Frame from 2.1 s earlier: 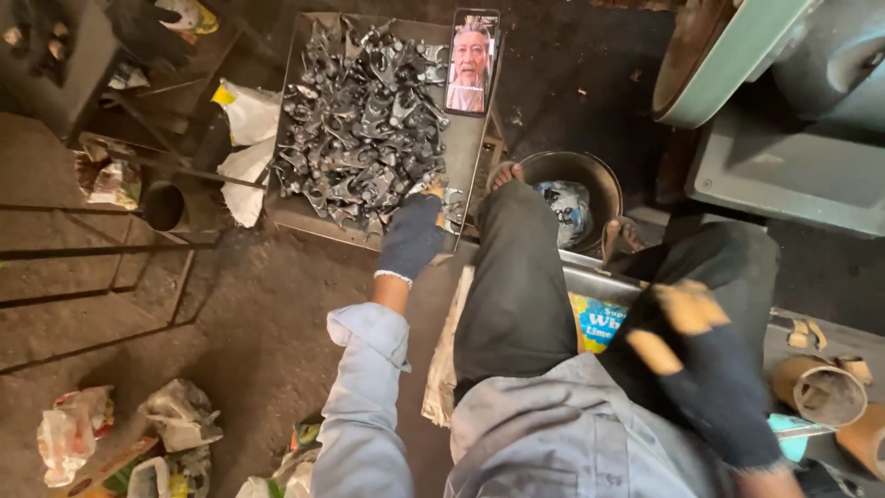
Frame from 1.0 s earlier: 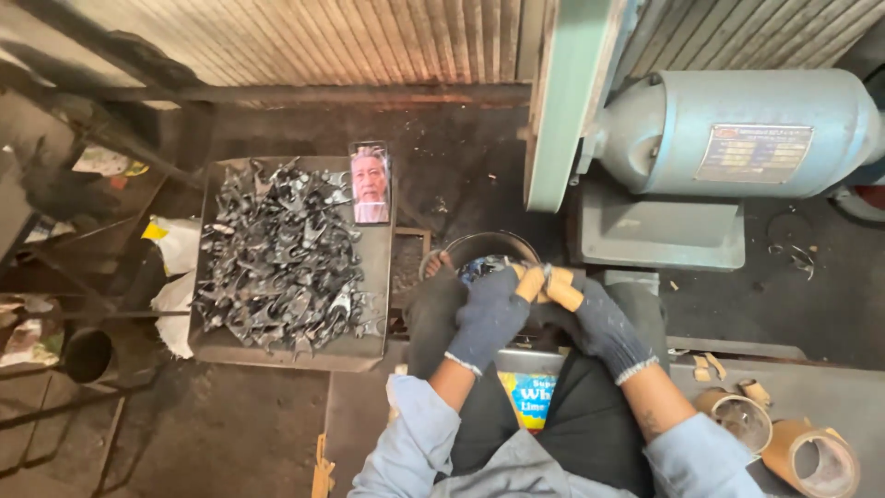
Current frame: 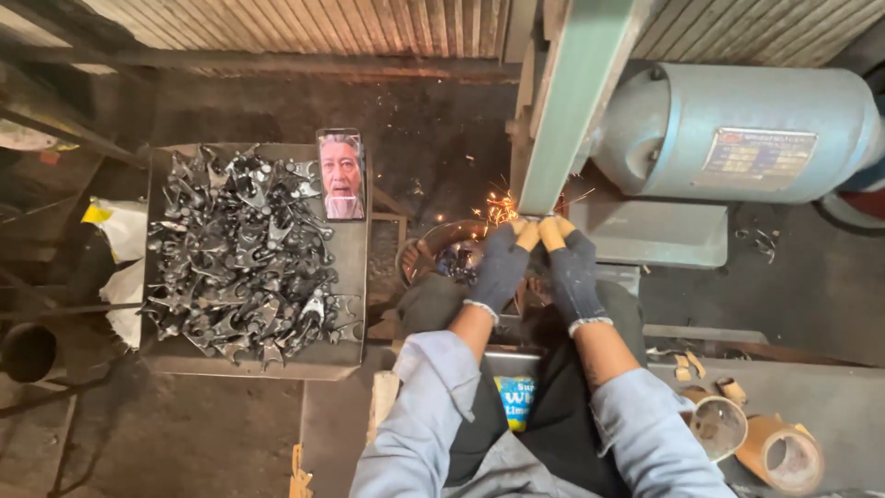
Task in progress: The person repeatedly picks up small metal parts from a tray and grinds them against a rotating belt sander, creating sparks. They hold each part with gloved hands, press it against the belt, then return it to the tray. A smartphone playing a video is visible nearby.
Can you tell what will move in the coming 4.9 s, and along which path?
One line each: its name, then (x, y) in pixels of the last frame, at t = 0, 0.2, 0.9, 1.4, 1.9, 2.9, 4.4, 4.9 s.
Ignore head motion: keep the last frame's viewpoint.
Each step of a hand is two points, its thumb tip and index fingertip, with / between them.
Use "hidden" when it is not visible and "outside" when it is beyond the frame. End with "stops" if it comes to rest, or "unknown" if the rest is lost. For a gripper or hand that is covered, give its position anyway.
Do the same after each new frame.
small forked metal part: (535, 217) (565, 220) (524, 217) (523, 220) (520, 215) (540, 238) (527, 227) (531, 246)
left hand: (536, 228)/(540, 223) (564, 238)/(567, 230) (519, 243)/(518, 236) (529, 241)/(525, 231) (509, 233)/(514, 221) (541, 246)/(548, 239) (532, 236)/(541, 237) (539, 282)/(527, 239)
right hand: (550, 225)/(540, 221) (578, 227)/(576, 214) (527, 222)/(519, 230) (540, 229)/(522, 224) (526, 222)/(513, 223) (534, 271)/(530, 243) (526, 237)/(518, 241) (532, 255)/(520, 248)

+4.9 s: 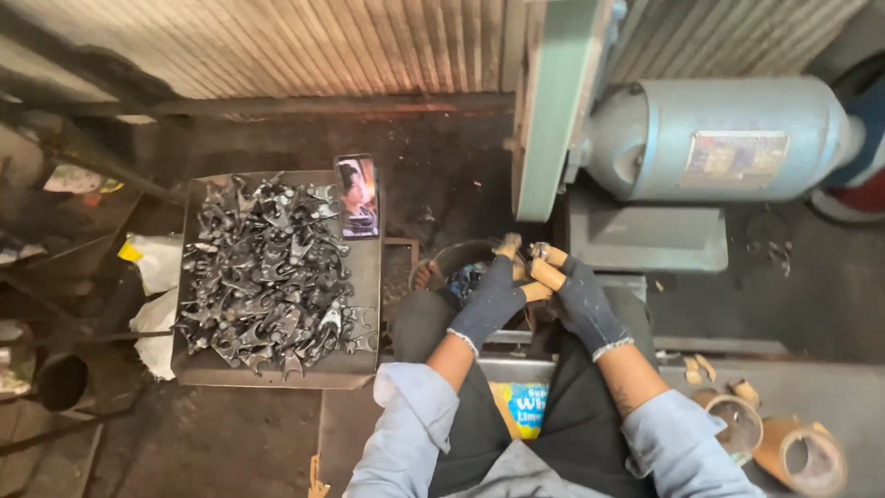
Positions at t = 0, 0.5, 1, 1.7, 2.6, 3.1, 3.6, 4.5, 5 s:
small forked metal part: (535, 253) (536, 236) (558, 224) hidden hidden hidden hidden hidden hidden
small forked metal part: (359, 317) (359, 317) (371, 295) (388, 262) (531, 233) (542, 226) (545, 255) (529, 229) (526, 230)
left hand: (544, 287)/(532, 248) (541, 267)/(543, 275) (558, 242)/(558, 242) (403, 286)/(399, 274) (529, 245)/(532, 238) (544, 234)/(547, 232) (540, 280)/(538, 269) (531, 243)/(522, 237) (523, 247)/(528, 238)
right hand: (535, 260)/(524, 255) (550, 244)/(537, 249) (559, 229)/(552, 224) (489, 328)/(486, 309) (539, 240)/(534, 238) (553, 231)/(545, 230) (544, 264)/(559, 238) (544, 231)/(523, 228) (533, 236)/(523, 238)

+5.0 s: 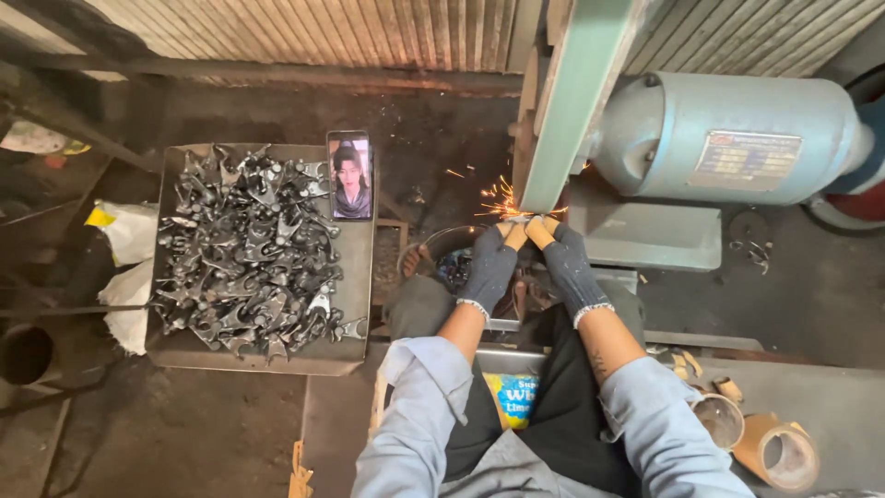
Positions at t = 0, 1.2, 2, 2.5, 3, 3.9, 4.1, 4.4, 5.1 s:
small forked metal part: (526, 219) (544, 230) (538, 280) (530, 225) (534, 245) (563, 220) (555, 213) hidden hidden
left hand: (521, 236)/(526, 227) (548, 247)/(557, 235) (555, 307)/(547, 267) (542, 237)/(553, 230) (542, 285)/(547, 253) (558, 242)/(564, 253) (563, 218)/(572, 221) (483, 271)/(473, 247) (431, 272)/(438, 257)
right hand: (532, 225)/(521, 226) (538, 256)/(531, 235) (549, 281)/(528, 270) (528, 246)/(523, 234) (536, 255)/(522, 249) (573, 222)/(559, 223) (576, 200)/(567, 210) (551, 268)/(552, 241) (485, 329)/(492, 296)

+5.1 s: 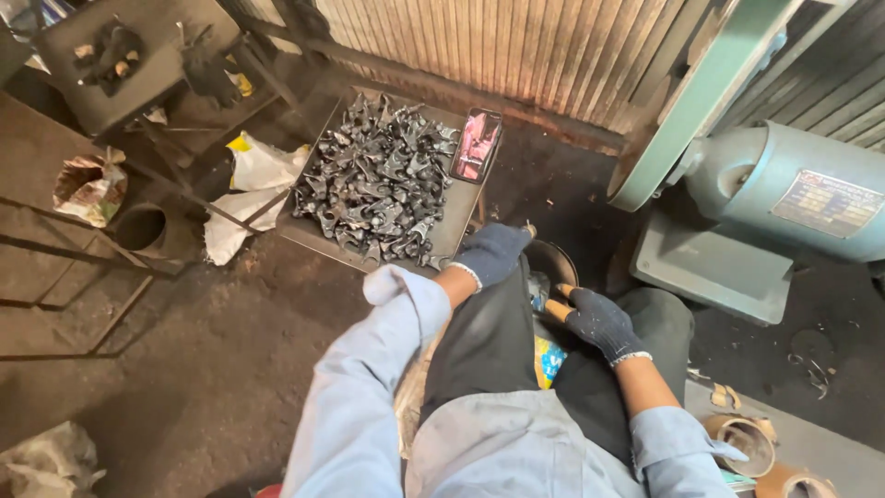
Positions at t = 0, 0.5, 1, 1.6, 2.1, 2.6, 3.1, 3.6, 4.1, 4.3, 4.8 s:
small forked metal part: (434, 260) (434, 260) (434, 260) hidden hidden (596, 265) (609, 230) (630, 235) (635, 250) (628, 242) (624, 232)
left hand: (521, 241)/(529, 233) (526, 259)/(539, 249) (526, 264)/(543, 246) (471, 224)/(471, 211) (444, 250)/(448, 249) (591, 273)/(581, 271) (604, 241)/(594, 245) (612, 253)/(613, 252) (616, 282)/(612, 268) (612, 266)/(610, 259) (601, 258)/(601, 254)
right hand: (550, 305)/(562, 285) (547, 309)/(560, 289) (545, 310)/(557, 292) (546, 310)/(559, 290) (548, 309)/(562, 290) (600, 270)/(578, 265) (615, 235)/(593, 234) (636, 240)/(624, 242) (628, 257)/(641, 244) (623, 247)/(629, 241) (620, 237)/(614, 246)

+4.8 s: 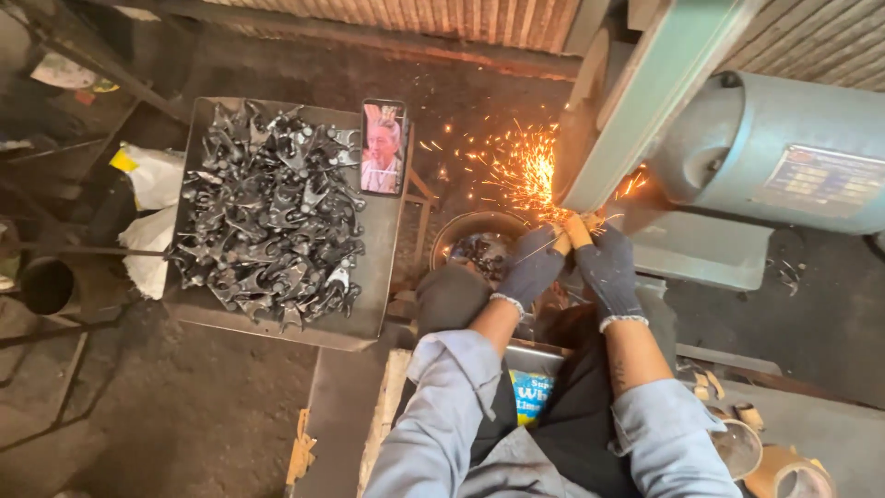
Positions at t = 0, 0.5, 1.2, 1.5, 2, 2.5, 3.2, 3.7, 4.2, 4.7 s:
small forked metal part: (575, 217) (567, 230) (595, 220) (570, 256) (578, 230) (585, 264) (584, 237) (576, 254) (561, 221) (593, 218)
left hand: (555, 244)/(555, 237) (563, 240)/(561, 230) (586, 229)/(586, 226) (566, 268)/(571, 246) (584, 237)/(595, 227) (569, 285)/(586, 250) (583, 258)/(591, 250) (570, 279)/(580, 246) (544, 249)/(548, 245) (600, 234)/(609, 238)
right hand: (572, 221)/(567, 229) (576, 235)/(571, 226) (598, 230)/(583, 228) (564, 270)/(570, 255) (570, 255)/(565, 230) (562, 289)/(577, 244) (569, 267)/(560, 241) (565, 260)/(559, 237) (564, 220)/(552, 225) (616, 213)/(604, 214)

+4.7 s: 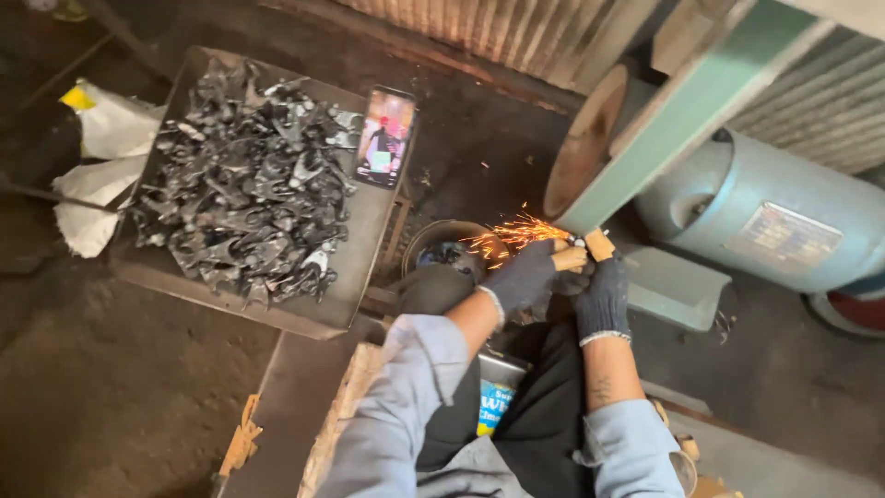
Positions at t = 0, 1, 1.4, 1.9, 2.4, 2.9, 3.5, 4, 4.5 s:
small forked metal part: hidden hidden (345, 265) (504, 291) (537, 284) (540, 245) (567, 242) (555, 255) (551, 238)
left hand: (580, 259)/(586, 264) (345, 265)/(348, 263) (354, 279)/(355, 271) (490, 313)/(492, 286) (532, 293)/(519, 296) (532, 258)/(534, 245) (561, 255)/(566, 249) (535, 274)/(537, 261) (538, 263)/(533, 255)
right hand: (596, 242)/(584, 241) (485, 323)/(496, 297) (484, 325)/(499, 304) (513, 291)/(497, 289) (545, 297)/(540, 276) (553, 245)/(539, 241) (582, 251)/(576, 241) (555, 264)/(561, 250) (555, 243)/(542, 248)

